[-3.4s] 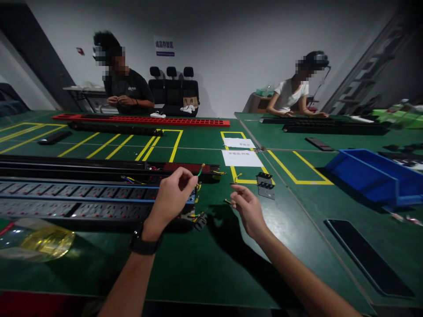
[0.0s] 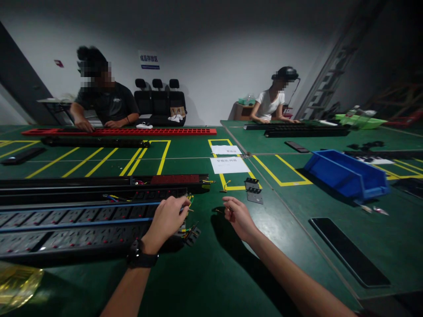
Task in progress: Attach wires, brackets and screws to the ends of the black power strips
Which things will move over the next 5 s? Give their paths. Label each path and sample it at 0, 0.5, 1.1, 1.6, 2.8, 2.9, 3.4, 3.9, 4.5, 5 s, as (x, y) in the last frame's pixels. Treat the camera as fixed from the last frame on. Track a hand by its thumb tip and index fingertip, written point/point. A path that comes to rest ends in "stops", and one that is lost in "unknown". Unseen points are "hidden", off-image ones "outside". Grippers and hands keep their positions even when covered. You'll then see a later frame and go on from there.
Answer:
gray bracket with black terminal block: (254, 196) (254, 196) (254, 196) (254, 196) (252, 191) (251, 191) (244, 203) (248, 195) (219, 214) (215, 216)
right hand: (223, 203)/(223, 200) (223, 203)/(223, 200) (223, 204)/(223, 200) (223, 204)/(223, 200) (254, 193)/(249, 188) (252, 193)/(248, 189) (218, 212)/(212, 211) (247, 194)/(240, 190) (226, 205)/(222, 204) (229, 210)/(219, 211)

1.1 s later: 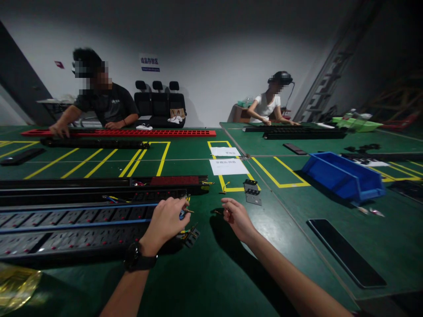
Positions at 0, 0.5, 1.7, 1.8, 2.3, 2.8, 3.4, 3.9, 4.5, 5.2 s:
gray bracket with black terminal block: (253, 198) (253, 198) (251, 192) (250, 192) (243, 204) (246, 197) (218, 215) (214, 217) (223, 204) (207, 216)
right hand: (222, 205)/(222, 201) (222, 206)/(222, 201) (253, 194)/(248, 189) (251, 194)/(247, 190) (217, 213)/(211, 212) (245, 195)/(239, 191) (225, 206)/(222, 205) (228, 211)/(218, 212) (229, 211)/(228, 216) (215, 215)/(208, 214)

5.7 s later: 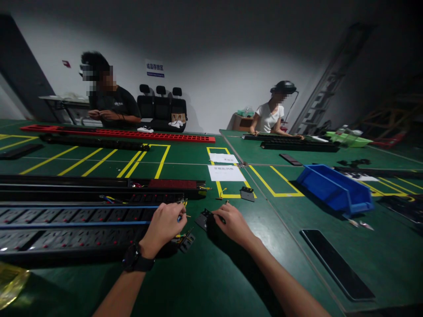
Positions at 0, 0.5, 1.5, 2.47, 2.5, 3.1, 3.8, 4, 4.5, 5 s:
short yellow-green wire with ring terminals: (227, 202) (227, 202) (227, 202) (227, 202) (227, 202) (227, 202) (227, 202) (227, 203) (225, 207) (206, 222)
gray bracket with black terminal block: (204, 220) (209, 218) (205, 214) (190, 223) (190, 224) (188, 220) stops
left hand: (182, 214)/(183, 217) (181, 214)/(183, 217) (183, 213)/(183, 217) (183, 213)/(184, 216) (183, 213)/(184, 216) (181, 206)/(182, 216) (180, 206)/(181, 215) (179, 205)/(179, 214) (175, 203)/(177, 211) (195, 221)/(203, 218)
right hand: (216, 215)/(211, 215) (215, 213)/(213, 213) (208, 217)/(206, 218) (200, 231)/(190, 230) (200, 230)/(190, 230) (196, 230)/(186, 223) (202, 229)/(194, 222) (219, 211)/(215, 205) (225, 208)/(223, 207) (200, 228)/(206, 223)

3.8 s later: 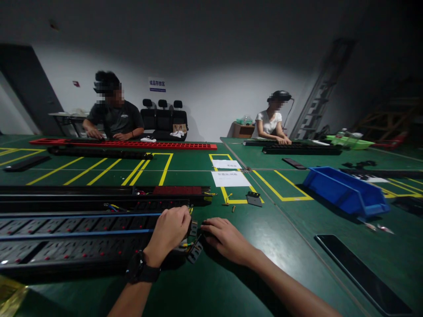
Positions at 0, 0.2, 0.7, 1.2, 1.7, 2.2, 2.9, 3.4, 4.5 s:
short yellow-green wire with ring terminals: (233, 209) (233, 210) (232, 214) (214, 229) (211, 229) (187, 204) (190, 209) stops
left hand: (186, 212)/(187, 222) (185, 212)/(185, 221) (181, 209)/(183, 218) (203, 227)/(210, 224) (207, 231)/(211, 233) (182, 200)/(183, 201) (185, 204)/(186, 205) (185, 204)/(187, 206) (188, 205)/(189, 207)
right hand: (210, 237)/(200, 229) (227, 217)/(221, 211) (233, 214)/(230, 213) (209, 234)/(214, 230) (213, 231)/(211, 223) (215, 219)/(211, 223) (215, 220)/(213, 226) stops

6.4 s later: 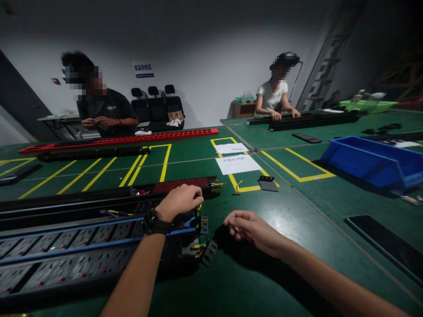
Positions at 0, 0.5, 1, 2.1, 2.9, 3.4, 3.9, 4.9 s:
left hand: (200, 199)/(201, 202) (197, 199)/(198, 201) (197, 199)/(199, 199) (200, 200)/(193, 204) stops

